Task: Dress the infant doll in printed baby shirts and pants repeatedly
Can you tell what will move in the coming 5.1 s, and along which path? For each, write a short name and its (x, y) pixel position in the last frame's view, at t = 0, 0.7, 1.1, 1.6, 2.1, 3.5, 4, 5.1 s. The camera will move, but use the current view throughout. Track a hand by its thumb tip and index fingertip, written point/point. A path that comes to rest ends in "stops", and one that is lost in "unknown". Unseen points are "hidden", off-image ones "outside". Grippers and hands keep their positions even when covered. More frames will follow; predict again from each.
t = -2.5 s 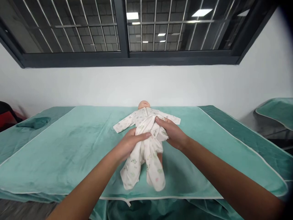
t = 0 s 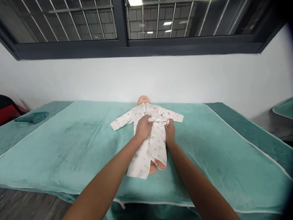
white printed baby pants: (150, 145) (147, 149) (143, 153) (144, 151) (153, 167) (147, 160) (145, 157) (141, 153)
infant doll: (146, 116) (146, 116) (146, 116) (146, 116) (148, 128) (144, 125) stops
left hand: (153, 121)/(154, 119) (152, 124)/(151, 124) (141, 122)/(143, 125) (141, 133)/(144, 131) (137, 160)/(144, 155) (133, 134)/(132, 141) (127, 141)/(126, 143) (127, 132)/(128, 133)
right hand: (164, 123)/(164, 121) (151, 125)/(150, 126) (143, 139)/(140, 131) (138, 139)/(138, 126) (146, 146)/(147, 148) (146, 141)/(148, 145) (146, 140)/(146, 141) (144, 140)/(144, 140)

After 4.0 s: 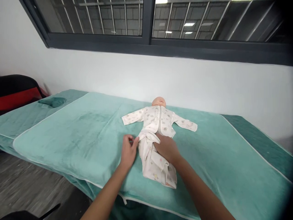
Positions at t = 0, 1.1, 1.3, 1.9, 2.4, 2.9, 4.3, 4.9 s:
white printed baby pants: (153, 158) (151, 153) (154, 153) (154, 153) (155, 152) (154, 158) (157, 153) (158, 147)
white printed baby shirt: (158, 119) (158, 119) (159, 117) (168, 116) (181, 119) stops
left hand: (138, 138)/(136, 140) (139, 129)/(140, 130) (153, 130)/(151, 125) (141, 121)/(142, 120) (146, 130)/(146, 129) (149, 143)/(144, 147) (142, 138)/(142, 140) (145, 134)/(142, 130)
right hand: (156, 141)/(156, 142) (155, 140)/(155, 141) (162, 132)/(162, 131) (177, 122)/(177, 126) (175, 140)/(174, 140) (168, 149)/(169, 147) (172, 138)/(172, 137) (172, 139)/(171, 135)

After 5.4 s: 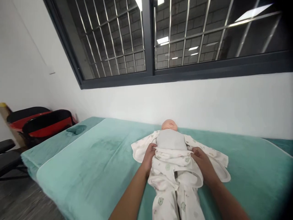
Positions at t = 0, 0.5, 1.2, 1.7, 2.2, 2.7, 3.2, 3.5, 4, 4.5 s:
white printed baby pants: (176, 182) (175, 181) (174, 179) (176, 178) (175, 176) (173, 160) (173, 161) (173, 161) (174, 171) (174, 171)
white printed baby shirt: (201, 149) (201, 149) (201, 149) (201, 149) (201, 149) (201, 149) (201, 149) (201, 149) (191, 141) (187, 139)
left hand: (160, 150)/(157, 147) (161, 151)/(164, 147) (158, 147)/(158, 144) (158, 146)/(158, 143) (162, 145)/(161, 146) (164, 134)/(164, 135) (164, 133)/(162, 137) (161, 131)/(160, 133) (153, 136)/(149, 135) (158, 139)/(158, 141)
right hand: (190, 153)/(195, 156) (187, 152)/(185, 149) (186, 155)/(186, 147) (189, 153)/(188, 148) (185, 153)/(189, 154) (180, 135)/(182, 138) (180, 132)/(180, 135) (180, 132)/(180, 135) (192, 147)/(197, 147) (197, 145)/(200, 151)

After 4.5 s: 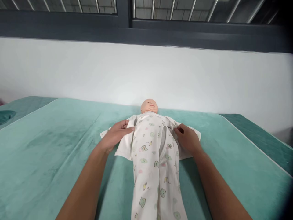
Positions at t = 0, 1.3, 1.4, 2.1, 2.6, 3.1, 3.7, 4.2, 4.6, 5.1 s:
white printed baby shirt: (170, 124) (157, 130) (157, 130) (158, 136) (152, 134) (156, 132) (156, 133) (155, 134) (156, 135) (155, 138)
left hand: (136, 128)/(135, 129) (140, 127)/(145, 122) (141, 127)/(144, 124) (148, 130)/(154, 123) (147, 111)/(147, 111) (154, 107)/(154, 108) (154, 110)/(154, 110) (152, 110)/(153, 108) (149, 113)/(152, 111) (150, 119)/(153, 121)
right hand: (177, 128)/(179, 133) (172, 130)/(174, 132) (172, 132)/(176, 135) (169, 121)/(168, 124) (156, 112)/(158, 116) (160, 107)/(159, 112) (155, 110)/(154, 113) (152, 114)/(151, 115) (159, 112)/(158, 113) (156, 125)/(159, 126)

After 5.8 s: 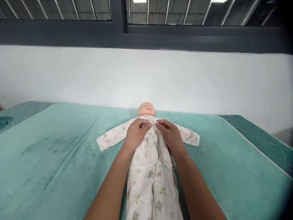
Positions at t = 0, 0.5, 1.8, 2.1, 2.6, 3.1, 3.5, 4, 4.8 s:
white printed baby shirt: (150, 141) (151, 141) (152, 143) (151, 143) (153, 145) (153, 143) (154, 144) stops
left hand: (151, 124)/(150, 126) (152, 124)/(151, 126) (155, 123)/(153, 128) (150, 123)/(149, 121) (155, 134)/(152, 138) (154, 138)/(154, 141) (158, 140)/(156, 142) (157, 136)/(155, 138) (156, 134)/(153, 134)
right hand: (157, 124)/(155, 124) (158, 125)/(156, 123) (152, 129)/(150, 123) (153, 133)/(152, 124) (158, 139)/(163, 145) (161, 134)/(160, 138) (162, 133)/(162, 138) (161, 133)/(159, 136) (158, 135)/(156, 136)

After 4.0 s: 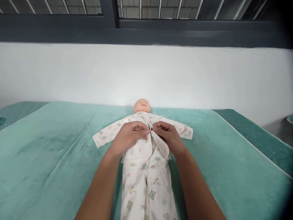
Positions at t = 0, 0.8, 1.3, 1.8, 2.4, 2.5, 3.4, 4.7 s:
left hand: (149, 130)/(148, 133) (149, 129)/(146, 129) (148, 131)/(147, 130) (149, 132)/(148, 128) (144, 133)/(145, 131) (139, 128)/(140, 127) (91, 139)/(94, 129) (117, 175)/(121, 174)
right hand: (153, 127)/(153, 131) (150, 130)/(150, 131) (150, 132)/(148, 132) (146, 138)/(148, 135) (157, 123)/(155, 123) (157, 124)/(155, 120) (189, 132)/(188, 128) (172, 179)/(169, 178)

